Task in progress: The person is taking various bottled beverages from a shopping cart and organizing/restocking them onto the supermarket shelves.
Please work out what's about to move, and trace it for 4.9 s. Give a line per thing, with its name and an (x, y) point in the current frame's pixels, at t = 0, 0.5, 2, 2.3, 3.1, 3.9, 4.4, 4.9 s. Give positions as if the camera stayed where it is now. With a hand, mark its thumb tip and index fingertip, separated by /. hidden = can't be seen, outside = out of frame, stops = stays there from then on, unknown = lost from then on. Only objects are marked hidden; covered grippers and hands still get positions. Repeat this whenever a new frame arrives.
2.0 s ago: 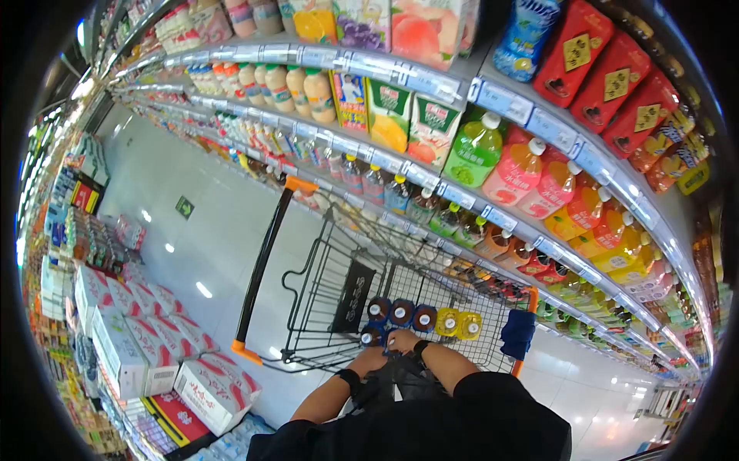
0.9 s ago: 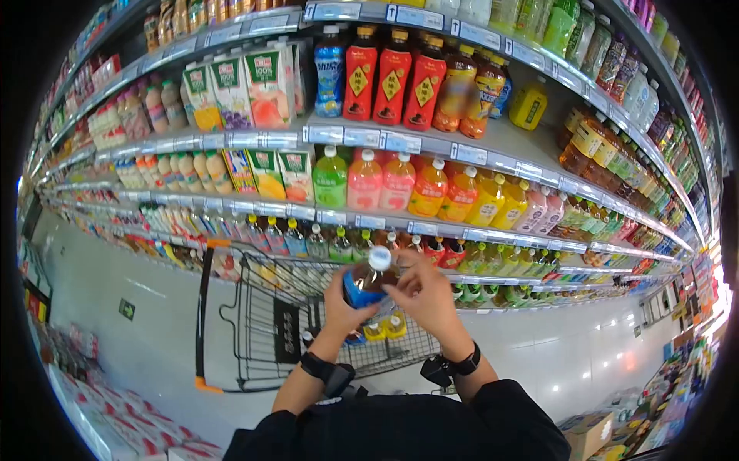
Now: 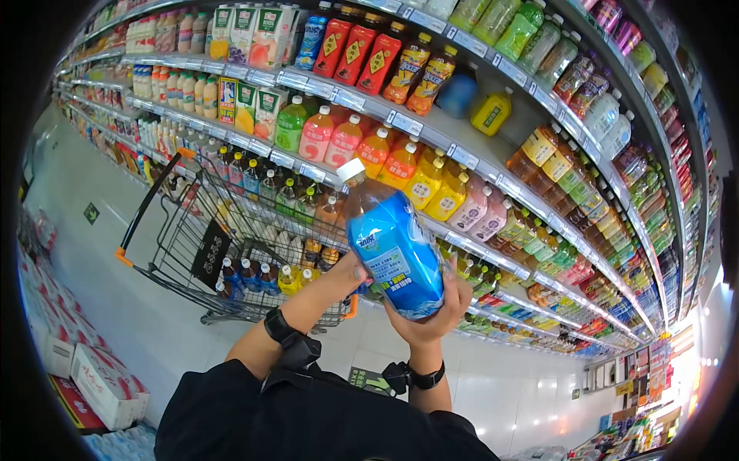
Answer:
large blue-label iced tea bottle: (393, 245) (388, 233) (483, 169) (489, 153) (479, 107) (465, 94) stops
left hand: (364, 278)/(383, 244) (383, 282)/(377, 204) (474, 194)/(470, 148) (483, 163)/(496, 127) (472, 116)/(467, 96) (451, 113)/(444, 96) (451, 118)/(444, 93) (452, 122)/(446, 92)
right hand: (392, 292)/(447, 273) (371, 272)/(429, 275) (464, 195)/(486, 172) (481, 154)/(494, 133) (467, 132)/(483, 132) (456, 114)/(470, 112) (451, 110)/(467, 107) (453, 109)/(467, 106)

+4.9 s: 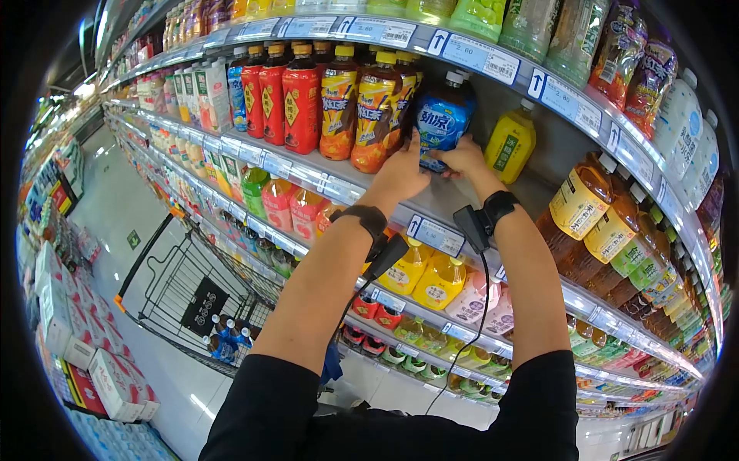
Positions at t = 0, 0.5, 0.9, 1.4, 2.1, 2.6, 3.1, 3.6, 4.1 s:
left hand: (425, 174)/(410, 127) (428, 173)/(407, 130) (428, 171)/(409, 134) (410, 203)/(412, 178) (225, 363)/(219, 361) (228, 367)/(222, 365) (242, 351)/(240, 350) (240, 347)/(244, 346) (235, 350)/(236, 341)
right hand: (429, 152)/(461, 142) (430, 153)/(464, 141) (430, 154)/(456, 154) (400, 286)/(413, 260) (250, 381)/(255, 372) (273, 388)/(279, 388) (250, 354)/(252, 350) (244, 337)/(248, 337) (232, 326)/(237, 328)

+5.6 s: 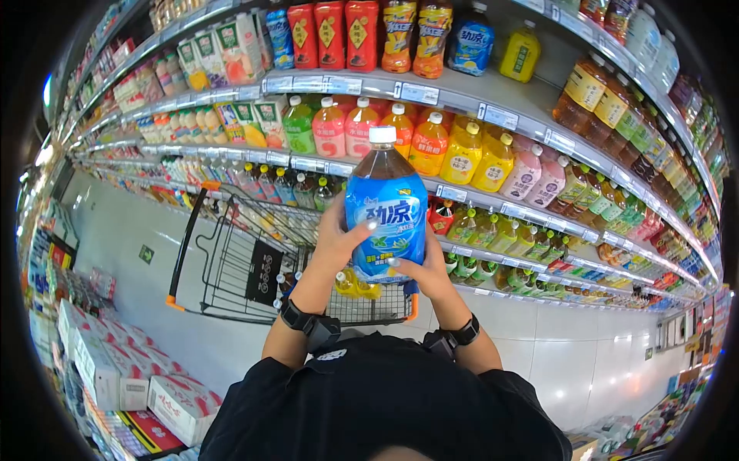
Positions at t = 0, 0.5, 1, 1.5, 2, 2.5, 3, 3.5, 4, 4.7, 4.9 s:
large blue-label iced tea bottle: (385, 211) (377, 190) (326, 173) (338, 160) (362, 181) (371, 214) (429, 186) (493, 170) (492, 60) (482, 46) (483, 45)
left hand: (375, 223)/(366, 192) (358, 219)/(355, 157) (294, 202)/(303, 148) (297, 213)/(291, 144) (299, 177)/(330, 160) (330, 195)/(339, 179) (418, 184)/(408, 154) (493, 172)/(475, 123) (495, 80)/(469, 44) (481, 70)/(455, 48) (481, 70)/(455, 46)
right hand: (389, 263)/(403, 215) (379, 257)/(402, 192) (335, 239)/(357, 177) (379, 198)/(346, 170) (399, 202)/(346, 203) (401, 227)/(361, 218) (432, 222)/(444, 196) (489, 170)/(494, 137) (492, 89)/(516, 62) (484, 81)/(502, 69) (483, 81)/(502, 71)

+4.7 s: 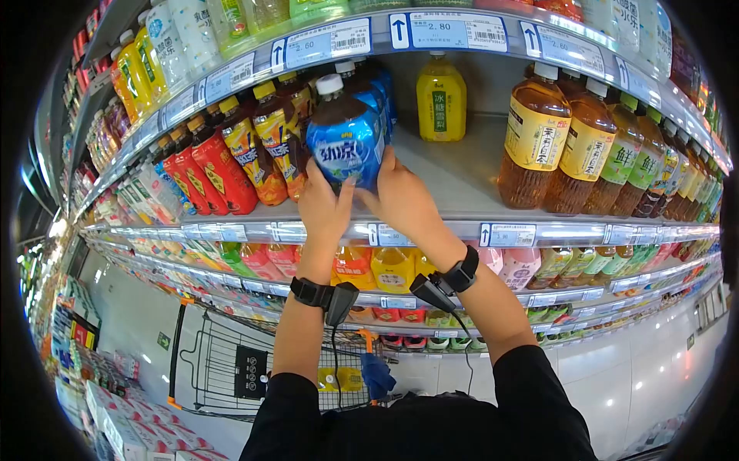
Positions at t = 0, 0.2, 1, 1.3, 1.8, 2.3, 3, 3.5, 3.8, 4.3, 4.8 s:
large blue-label iced tea bottle: (345, 138) (347, 136) (342, 140) (343, 141) (341, 140) (342, 140) (342, 138) (342, 141) (339, 142) (332, 158) (332, 158)
left hand: (353, 177)/(313, 157) (354, 177)/(314, 155) outside unknown
right hand: (362, 192)/(391, 157) (362, 192)/(391, 160) (354, 191)/(385, 163) (355, 189)/(386, 158) (357, 190)/(389, 156) (356, 188)/(388, 155) (357, 186)/(386, 151) (357, 189)/(385, 151) (353, 191)/(379, 147) (322, 373)/(315, 361) (304, 381)/(306, 372)

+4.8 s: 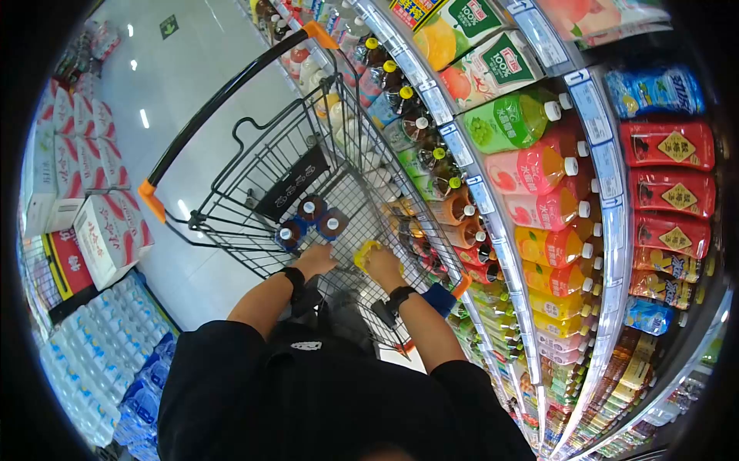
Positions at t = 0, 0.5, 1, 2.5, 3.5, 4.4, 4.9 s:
large yellow pear drink bottle: (391, 265) (392, 267) (389, 267) (380, 262) (367, 283) (429, 324) (509, 388)
large yellow pear drink bottle: (367, 255) (367, 255) (367, 255) (348, 260) (324, 261) (347, 314) (347, 314)
left hand: (332, 261)/(328, 248) (336, 266)/(330, 260) (343, 279)/(346, 253) (348, 272)/(354, 251) (339, 279)/(335, 270) outside outside
right hand: (366, 260)/(373, 250) (366, 260)/(380, 248) (362, 265)/(372, 255) (358, 267)/(363, 254) (361, 289)/(370, 281) (448, 365)/(462, 358) (545, 454)/(556, 450)

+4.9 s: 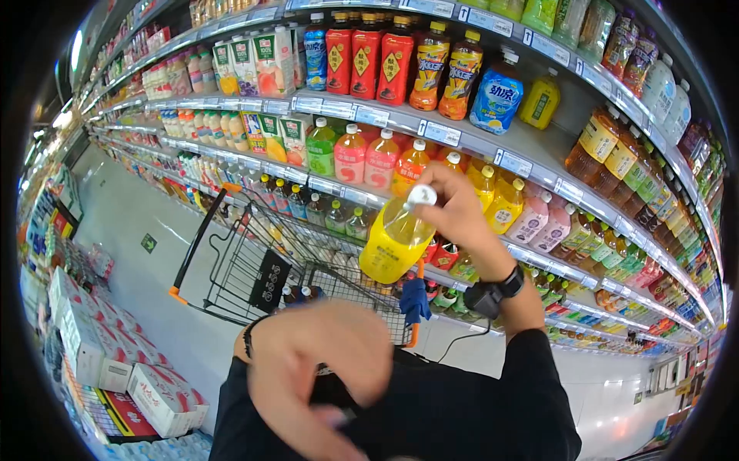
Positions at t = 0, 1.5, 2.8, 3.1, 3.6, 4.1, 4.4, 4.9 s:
large yellow pear drink bottle: (398, 237) (360, 195) (261, 204) (276, 203) (411, 214) (528, 222) (582, 205) (577, 146)
left hand: (347, 453)/(355, 414) (297, 196)/(371, 214) (261, 257)/(261, 265) (281, 240)/(282, 260) (381, 216)/(422, 234) (514, 227)/(523, 216) (551, 223)/(541, 183) (553, 165)/(556, 129)
right hand: (410, 206)/(418, 194) (369, 114)/(360, 125) (266, 115)/(289, 112) (285, 119)/(301, 123) (453, 164)/(451, 151) (546, 242)/(529, 206) (604, 225)/(597, 176) (580, 163)/(604, 140)

